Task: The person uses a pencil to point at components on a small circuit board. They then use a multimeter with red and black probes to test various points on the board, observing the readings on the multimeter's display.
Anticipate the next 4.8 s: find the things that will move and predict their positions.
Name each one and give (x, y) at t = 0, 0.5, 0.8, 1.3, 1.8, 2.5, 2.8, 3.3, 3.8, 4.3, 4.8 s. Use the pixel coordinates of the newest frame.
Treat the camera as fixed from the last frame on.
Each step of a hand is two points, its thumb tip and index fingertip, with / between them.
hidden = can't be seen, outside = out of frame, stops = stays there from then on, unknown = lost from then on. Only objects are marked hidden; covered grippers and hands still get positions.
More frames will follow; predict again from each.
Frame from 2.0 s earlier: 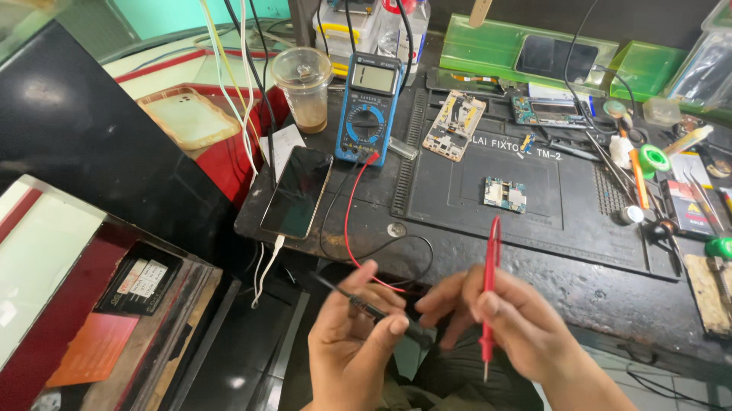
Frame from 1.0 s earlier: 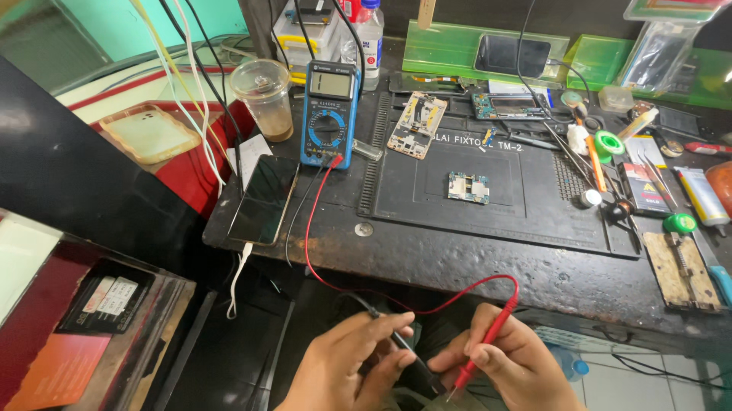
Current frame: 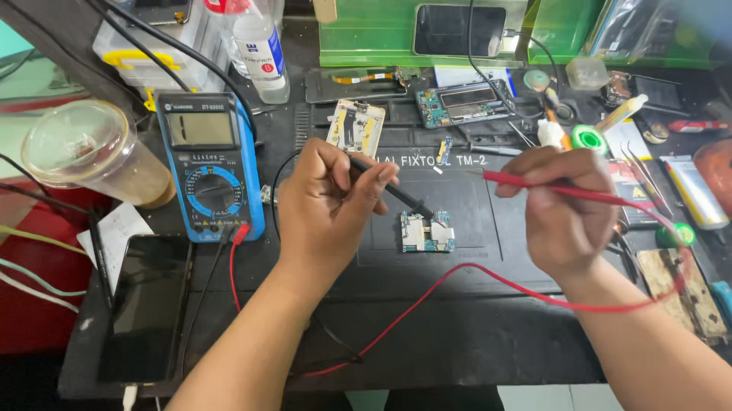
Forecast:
red multimeter probe: (532, 185) (506, 187) (492, 196) (477, 196) (478, 195) (485, 192) (480, 200) (531, 184) (499, 198) (490, 186) (483, 203)
black multimeter probe: (391, 188) (401, 134) (392, 175) (398, 184) (392, 177) (405, 189) (420, 199) (457, 166) (426, 186) (386, 161) (393, 173)
left hand: (383, 163)/(341, 178) (412, 140)/(394, 89) (397, 173)/(385, 111) (406, 180)/(406, 122) (380, 156)/(395, 119) (414, 173)/(385, 176) (436, 201)/(459, 191) (420, 188)/(428, 170) (424, 194)/(431, 202) (404, 170)/(407, 171) (413, 184)/(409, 180)
right hand: (544, 189)/(538, 180) (509, 188)/(498, 186) (491, 191)/(485, 196) (471, 191)/(463, 202) (446, 250)/(468, 208) (447, 223)/(445, 202) (432, 245)/(475, 225) (476, 192)/(501, 186) (456, 223)/(473, 207) (504, 174)/(454, 183) (464, 208)/(461, 207)

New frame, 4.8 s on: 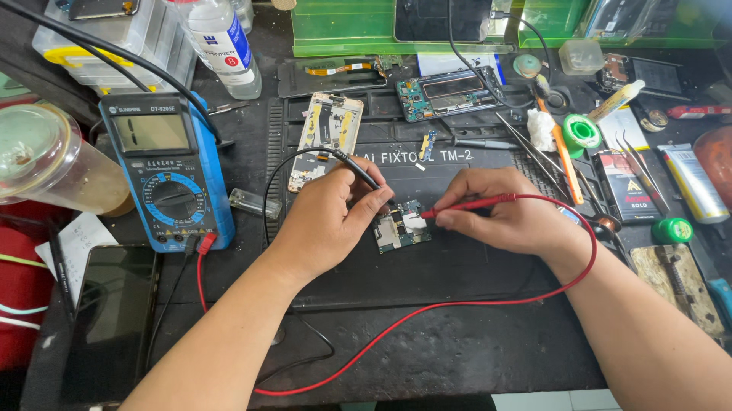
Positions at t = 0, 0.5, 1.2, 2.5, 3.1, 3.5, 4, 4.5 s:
red multimeter probe: (463, 207) (465, 213) (461, 232) (464, 231) (472, 224) (471, 227) (465, 231) (464, 231)
black multimeter probe: (366, 178) (372, 182) (381, 192) (386, 191) (383, 183) (385, 187) stops
left hand: (386, 190)/(384, 185) (391, 193)/(389, 187) (399, 200)/(394, 194) (402, 202)/(393, 204) (400, 198)/(396, 195) stops
right hand: (443, 212)/(441, 212) (435, 220)/(438, 216) (430, 233)/(436, 230) (429, 235)/(443, 232) (439, 229)/(446, 226) (437, 231)/(441, 230) (430, 233)/(437, 228) (430, 232)/(436, 229)

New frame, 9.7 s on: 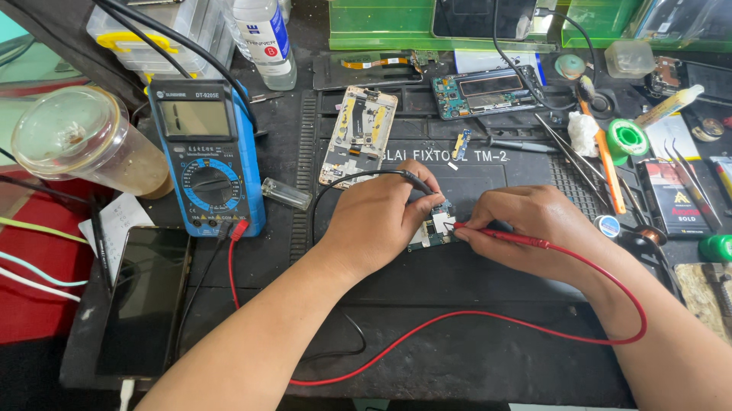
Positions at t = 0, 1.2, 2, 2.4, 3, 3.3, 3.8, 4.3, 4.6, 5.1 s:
black multimeter probe: (421, 186) (433, 189) (434, 184) (437, 184) (433, 183) stops

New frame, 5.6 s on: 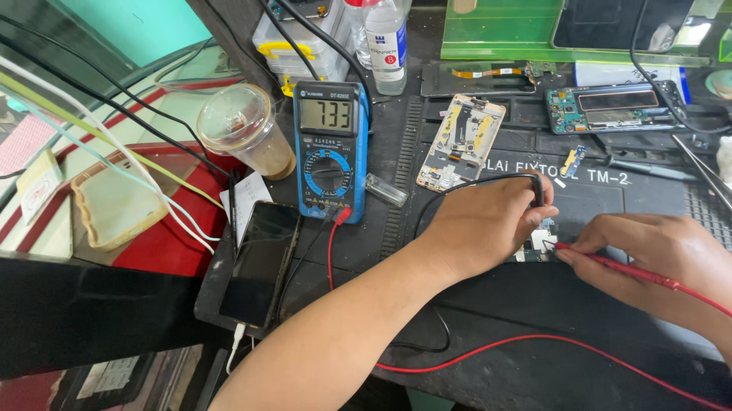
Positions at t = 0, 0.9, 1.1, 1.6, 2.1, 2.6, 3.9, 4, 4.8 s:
red multimeter probe: (615, 266) (612, 264) (613, 264) (612, 267) (611, 261) (617, 262) (635, 232) (627, 231) (620, 234)
right hand: (568, 258)/(579, 259) (567, 258)/(579, 260) (571, 260)/(582, 260) (568, 259)/(585, 259) (566, 258)/(579, 251) (569, 257)/(582, 252) (592, 231)/(596, 228) (588, 231)/(592, 226) (585, 234)/(586, 226)

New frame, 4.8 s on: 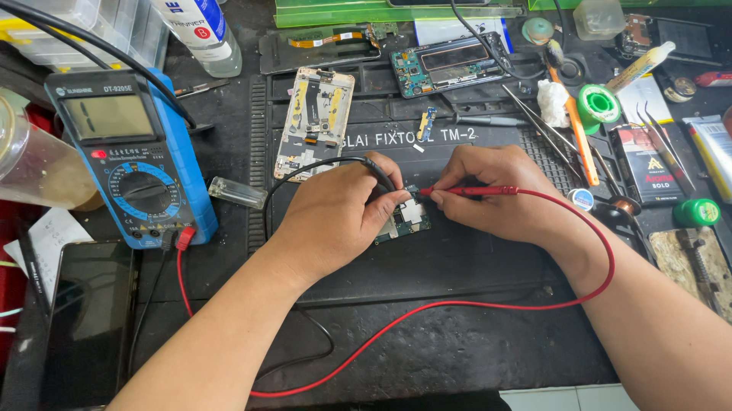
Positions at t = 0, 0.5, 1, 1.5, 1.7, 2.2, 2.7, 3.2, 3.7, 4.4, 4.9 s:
red multimeter probe: (467, 191) (468, 191) (467, 190) (466, 193) (461, 188) (469, 187) (467, 190) (468, 189) (466, 192) (462, 172) (460, 175)
right hand: (438, 197)/(439, 189) (437, 198)/(439, 190) (437, 198)/(440, 190) (436, 199)/(438, 194) (434, 196)/(437, 195) (440, 196)/(444, 193) (438, 197)/(441, 196) (438, 196)/(442, 196) (436, 199)/(439, 196) (436, 175)/(439, 186) (432, 175)/(434, 180)

